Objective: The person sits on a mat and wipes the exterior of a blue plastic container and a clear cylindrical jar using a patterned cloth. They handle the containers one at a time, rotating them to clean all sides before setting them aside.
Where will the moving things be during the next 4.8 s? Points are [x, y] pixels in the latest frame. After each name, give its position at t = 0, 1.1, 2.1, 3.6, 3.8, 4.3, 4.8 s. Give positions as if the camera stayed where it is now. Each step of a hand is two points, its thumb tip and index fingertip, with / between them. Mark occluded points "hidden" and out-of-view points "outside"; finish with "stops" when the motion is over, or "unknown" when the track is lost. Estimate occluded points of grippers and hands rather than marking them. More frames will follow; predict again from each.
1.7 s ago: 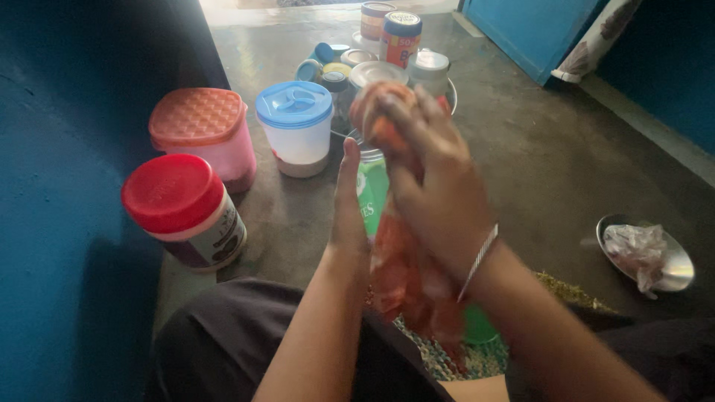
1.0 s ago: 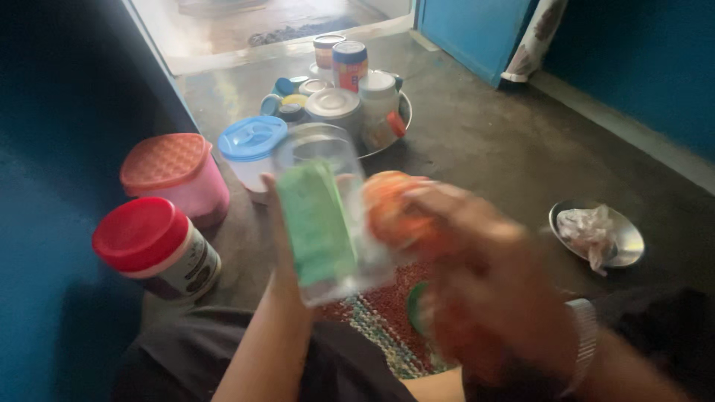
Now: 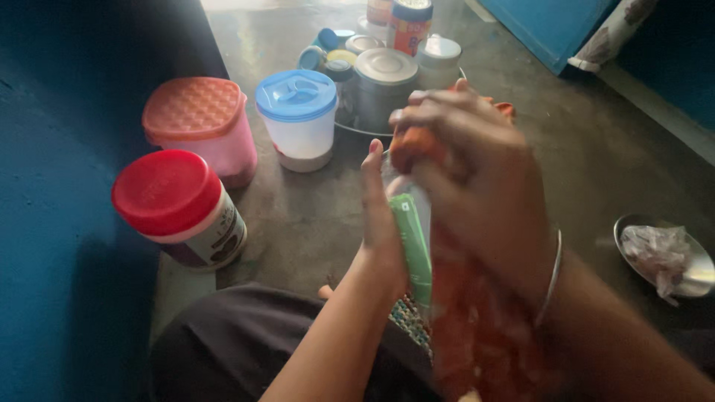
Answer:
clear plastic jar with green label: [411, 229] [399, 228] [387, 141] [376, 217] [411, 222] [490, 223] [481, 223]
orange patterned cloth: [469, 279] [461, 314] [422, 267] [563, 305] [544, 314] [557, 312] [546, 307]
left hand: [368, 147]/[444, 152] [328, 165]/[398, 190] [414, 167]/[403, 127] [290, 190]/[368, 173] [337, 191]/[392, 176] [455, 216]/[430, 199] [426, 212]/[417, 209]
right hand: [419, 155]/[403, 120] [456, 379]/[438, 346] [377, 206]/[350, 146] [542, 269]/[529, 219] [509, 298]/[508, 231] [544, 245]/[527, 220] [539, 243]/[529, 226]

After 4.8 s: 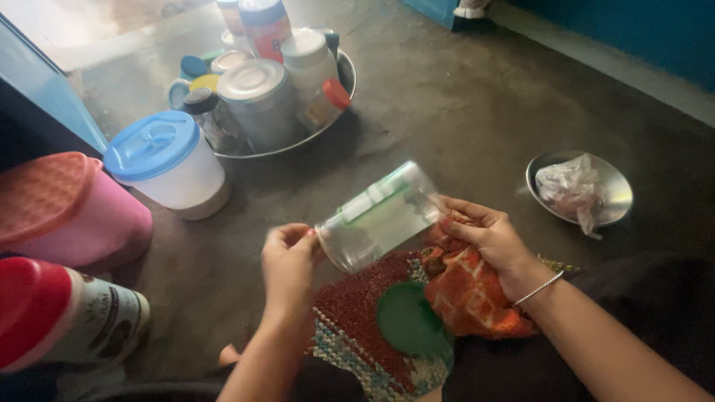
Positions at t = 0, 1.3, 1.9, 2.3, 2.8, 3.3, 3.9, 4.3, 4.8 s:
clear plastic jar with green label: [380, 218] [402, 217] [383, 229] [393, 225] [414, 236] [400, 256] [388, 235] [387, 228] [386, 236]
orange patterned cloth: [469, 285] [460, 268] [439, 272] [468, 281] [482, 279] [449, 267] [460, 255] [479, 287] [446, 284]
left hand: [314, 227]/[310, 224] [370, 274]/[344, 221] [357, 243]/[356, 251] [382, 292]/[383, 272] [373, 271]/[381, 263] [357, 232]/[381, 261] [400, 282]/[399, 271] [348, 256]/[369, 268] [389, 270]/[393, 268]
right hand: [443, 221]/[434, 204] [388, 261]/[371, 237] [441, 230]/[416, 199] [392, 284]/[365, 257] [394, 271]/[375, 251] [454, 216]/[439, 195] [472, 208]/[467, 186] [393, 290]/[369, 261] [419, 237]/[399, 222]

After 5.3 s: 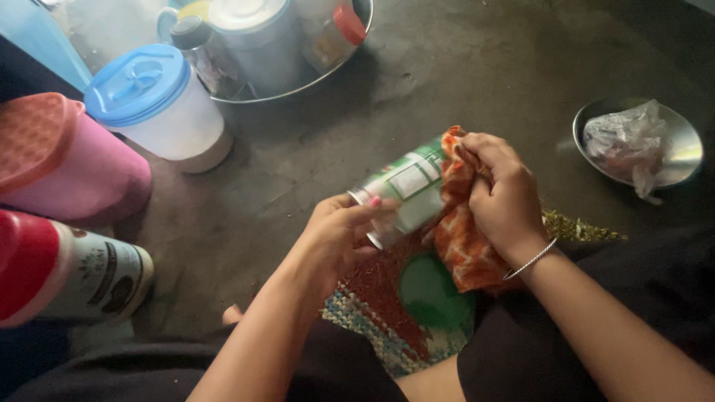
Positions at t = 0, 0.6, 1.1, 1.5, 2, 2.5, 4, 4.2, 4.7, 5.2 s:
clear plastic jar with green label: [404, 194] [437, 196] [407, 209] [414, 207] [401, 211] [440, 197] [406, 228] [414, 224] [423, 219] [425, 205]
orange patterned cloth: [464, 229] [513, 253] [463, 245] [464, 239] [457, 241] [508, 258] [454, 256] [461, 249] [479, 238] [492, 232]
left hand: [383, 204]/[386, 203] [401, 233]/[408, 228] [412, 250]/[406, 244] [366, 186]/[386, 218] [410, 260]/[405, 246] [403, 269]/[403, 258] [399, 237]/[401, 244] [402, 236]/[405, 246] [404, 232]/[402, 243] [415, 251]/[370, 168]
right hand: [484, 173]/[464, 142] [413, 260]/[375, 232] [470, 192]/[440, 163] [480, 185]/[449, 154] [469, 194]/[445, 159] [400, 244]/[371, 228] [437, 195]/[425, 192] [455, 179]/[445, 177] [498, 162]/[480, 152] [507, 169]/[490, 159]

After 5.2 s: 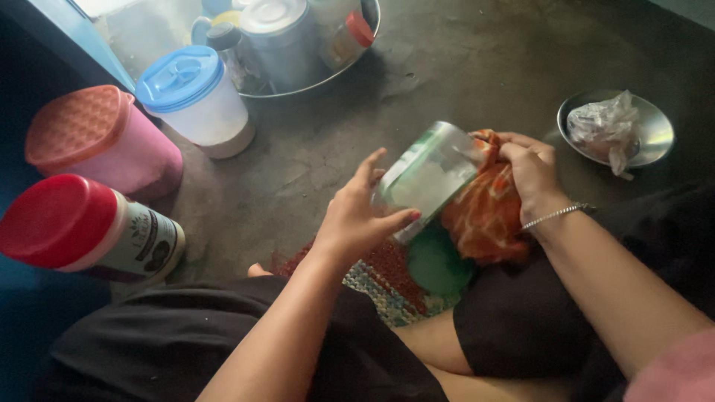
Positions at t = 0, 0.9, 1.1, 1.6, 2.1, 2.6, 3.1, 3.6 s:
clear plastic jar with green label: [427, 181] [407, 179] [415, 155] [372, 176] [388, 150] [355, 155] [367, 149] [378, 143]
orange patterned cloth: [488, 207] [476, 205] [431, 220] [420, 200] [373, 241] [405, 202] [393, 219] [377, 260]
left hand: [418, 217]/[377, 146] [431, 207]/[377, 131] [426, 205]/[394, 140] [402, 189]/[354, 139] [375, 181]/[364, 130] [385, 159]/[357, 130] [390, 173]/[354, 133] [381, 177]/[364, 143]
right hand: [500, 148]/[485, 140] [490, 141]/[468, 113] [397, 185]/[377, 153] [369, 102]/[369, 88] [352, 193]/[360, 154] [356, 98]/[364, 96] [337, 112]/[368, 113] [359, 187]/[343, 164]

